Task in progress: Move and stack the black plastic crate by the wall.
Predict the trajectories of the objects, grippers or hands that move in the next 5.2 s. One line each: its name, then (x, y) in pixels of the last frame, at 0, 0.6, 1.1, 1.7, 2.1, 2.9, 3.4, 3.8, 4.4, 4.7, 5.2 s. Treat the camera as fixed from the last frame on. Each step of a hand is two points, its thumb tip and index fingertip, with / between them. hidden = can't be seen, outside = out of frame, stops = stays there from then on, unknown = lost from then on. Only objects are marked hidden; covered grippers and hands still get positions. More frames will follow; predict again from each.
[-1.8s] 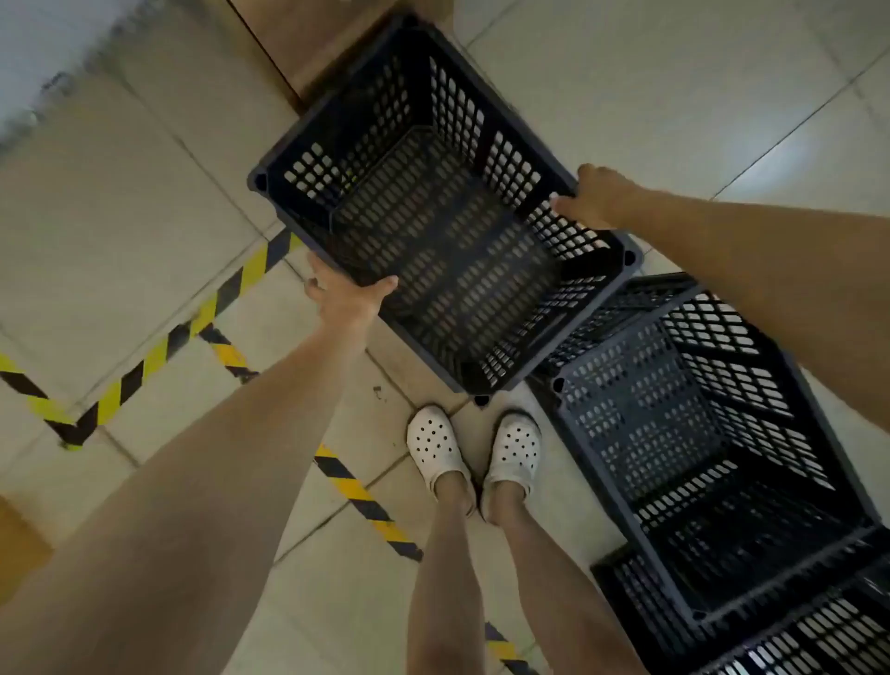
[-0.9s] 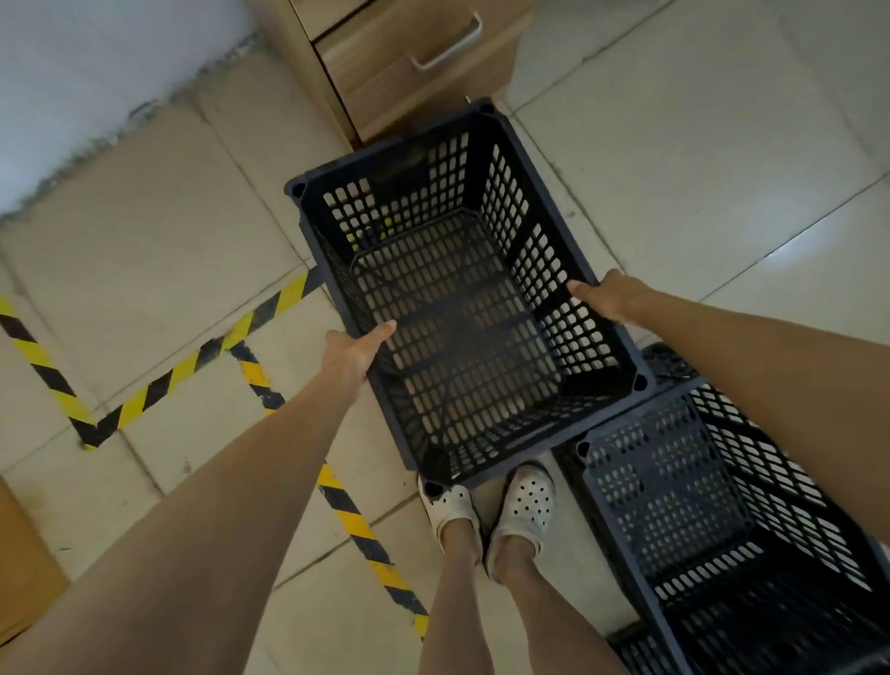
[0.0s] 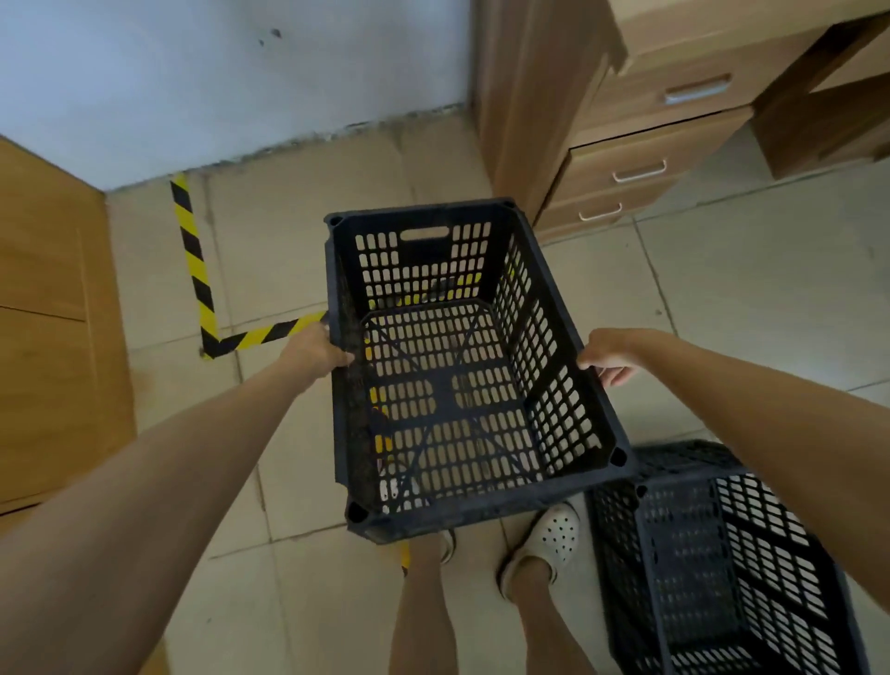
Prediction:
black plastic crate: (462, 373) (374, 308) (354, 238) (356, 207) (365, 227) (345, 231) stops
left hand: (353, 357)/(344, 354) (196, 271)/(180, 265) (196, 161)/(180, 154) (198, 140)/(182, 128) (216, 167)/(203, 158) (225, 123)/(224, 114) outside outside outside outside outside
right hand: (579, 363)/(583, 357) (429, 268)/(446, 275) (409, 171)/(415, 169) (380, 137)/(384, 124) (378, 159)/(386, 151) (312, 106)/(324, 113) outside outside outside outside outside

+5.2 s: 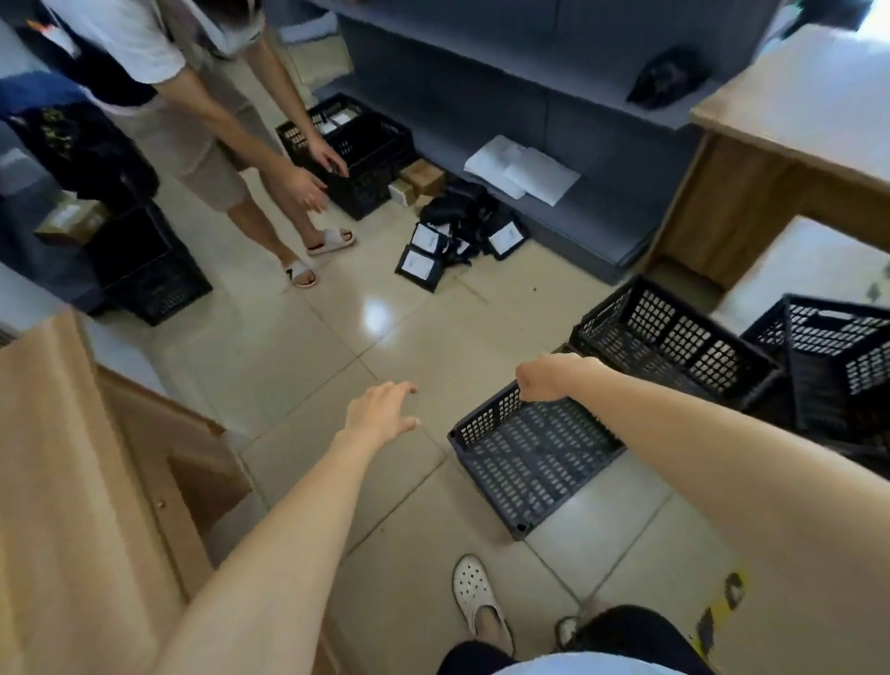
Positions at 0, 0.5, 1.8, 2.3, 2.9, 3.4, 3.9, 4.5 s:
black plastic crate: (535, 452) (535, 452) (535, 452) (535, 452) (535, 452) (528, 458) (527, 464) (564, 464)
left hand: (418, 418)/(413, 387) (508, 366)/(508, 340) (557, 377)/(531, 358) (606, 355)/(578, 361) (585, 405)/(576, 414) (577, 465)/(572, 470) (575, 463)/(580, 486) (566, 479)/(568, 496)
right hand: (526, 388)/(530, 385) (606, 365)/(610, 371) (608, 316)/(601, 318) (627, 297)/(623, 302) (588, 351)/(591, 344) (564, 375)/(550, 372) (539, 384)/(528, 370) (550, 386)/(552, 369)

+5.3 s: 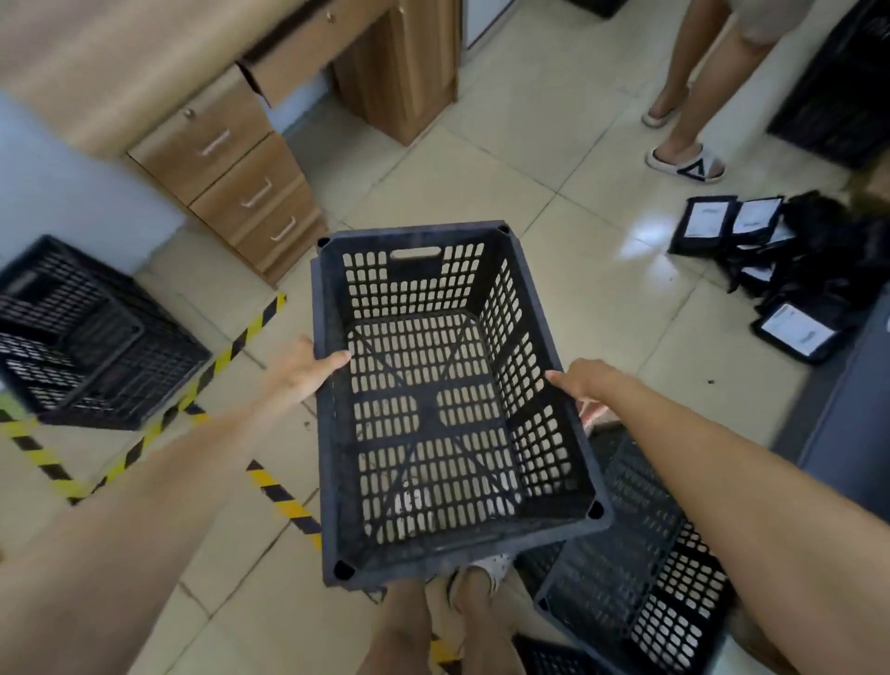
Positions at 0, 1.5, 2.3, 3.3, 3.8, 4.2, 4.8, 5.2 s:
black plastic crate: (445, 404) outside outside outside outside outside outside outside
left hand: (350, 351)/(317, 351) outside outside outside outside outside outside outside
right hand: (543, 372)/(565, 395) (134, 388)/(171, 388) (39, 262)/(66, 259) outside outside outside outside outside

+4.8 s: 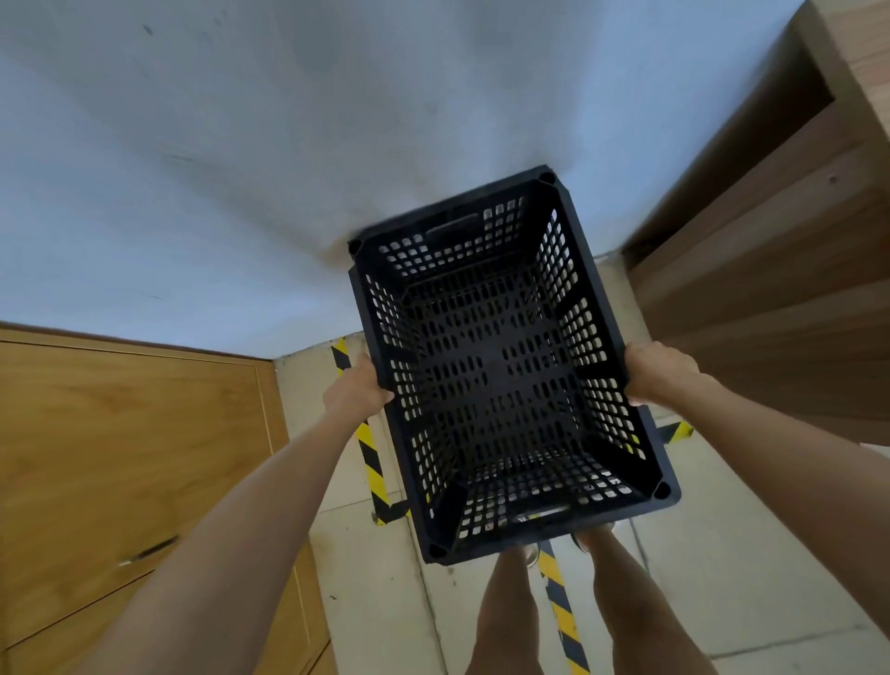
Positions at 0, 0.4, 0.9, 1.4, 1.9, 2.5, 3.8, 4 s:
black plastic crate: (503, 369) (500, 375) (503, 373) (509, 377) (514, 399) (577, 498) hidden hidden
left hand: (391, 393)/(369, 367) (386, 397)/(363, 367) (388, 394)/(367, 367) (392, 394)/(374, 370) (420, 362)/(414, 338) (709, 301)/(739, 251) unknown
right hand: (637, 387)/(637, 373) (634, 389)/(633, 378) (640, 394)/(641, 382) (643, 394)/(646, 379) (626, 371)/(619, 333) (880, 409)/(880, 347) unknown

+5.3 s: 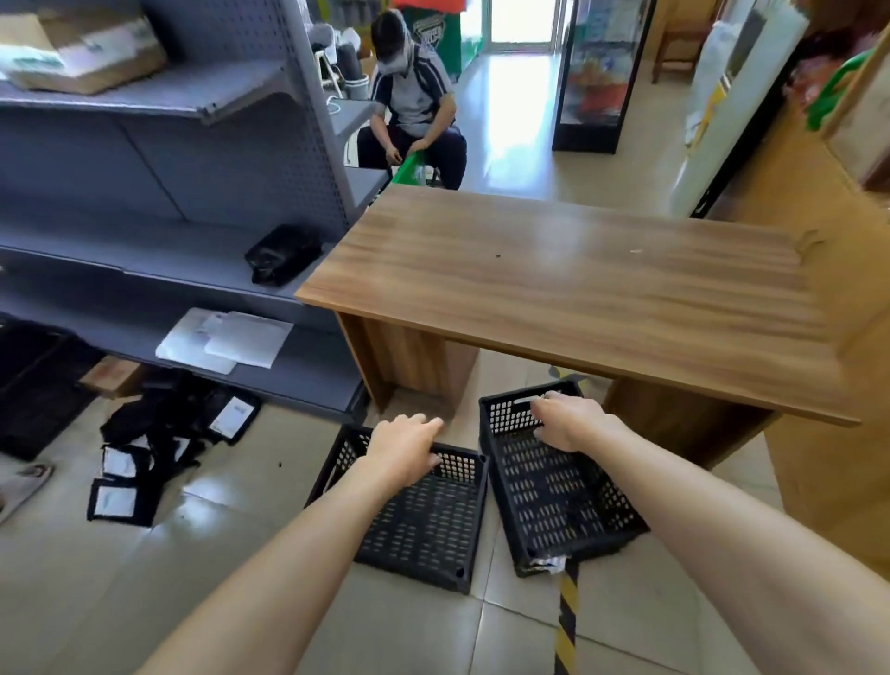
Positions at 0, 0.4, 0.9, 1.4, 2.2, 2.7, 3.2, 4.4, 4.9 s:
black plastic crate: (410, 512) (410, 512) (410, 512) (410, 512) (410, 512) (409, 510) (412, 514) (369, 561) (268, 602)
left hand: (439, 451)/(441, 421) (328, 410)/(329, 394) (277, 404)/(277, 393) (277, 391)/(273, 381) (360, 447)/(337, 452) (378, 505)/(344, 528) (392, 527)/(383, 551) (261, 627)/(259, 648) outside
right hand: (536, 424)/(537, 410) (444, 368)/(443, 355) (377, 367)/(385, 361) (342, 344)/(350, 342) (398, 399)/(401, 399) (411, 439)/(420, 428) (419, 455)/(427, 441) (343, 448)/(350, 446) (199, 472)/(205, 471)

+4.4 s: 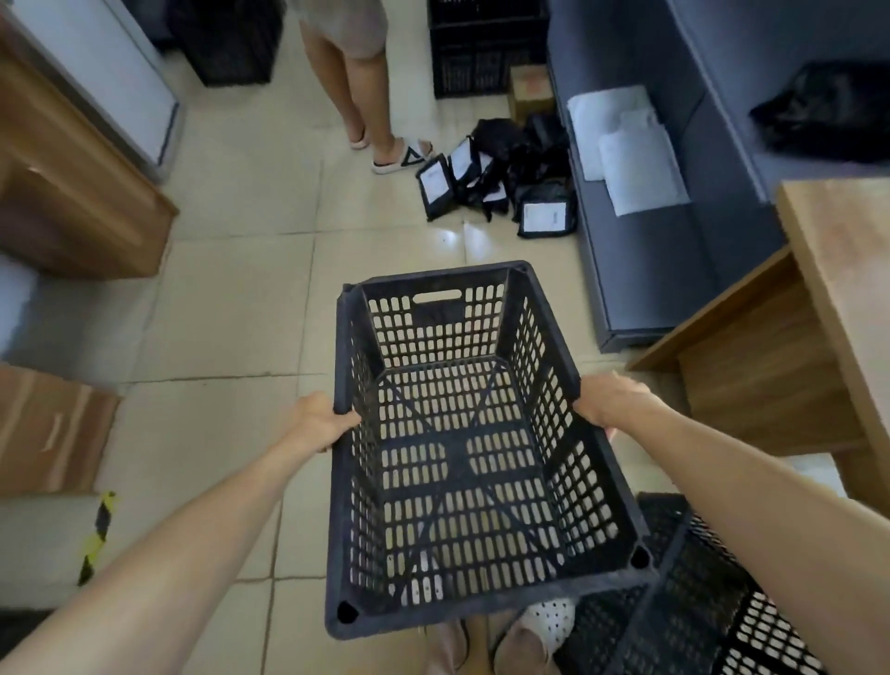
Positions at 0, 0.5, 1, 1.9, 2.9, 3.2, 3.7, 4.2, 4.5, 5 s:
black plastic crate: (470, 448) (375, 389) (251, 419) outside outside outside outside outside outside outside
left hand: (359, 413)/(341, 425) (153, 363)/(114, 376) outside outside unknown
right hand: (576, 400)/(583, 403) (454, 269)/(461, 270) (238, 235)/(260, 233) outside outside outside outside outside outside outside

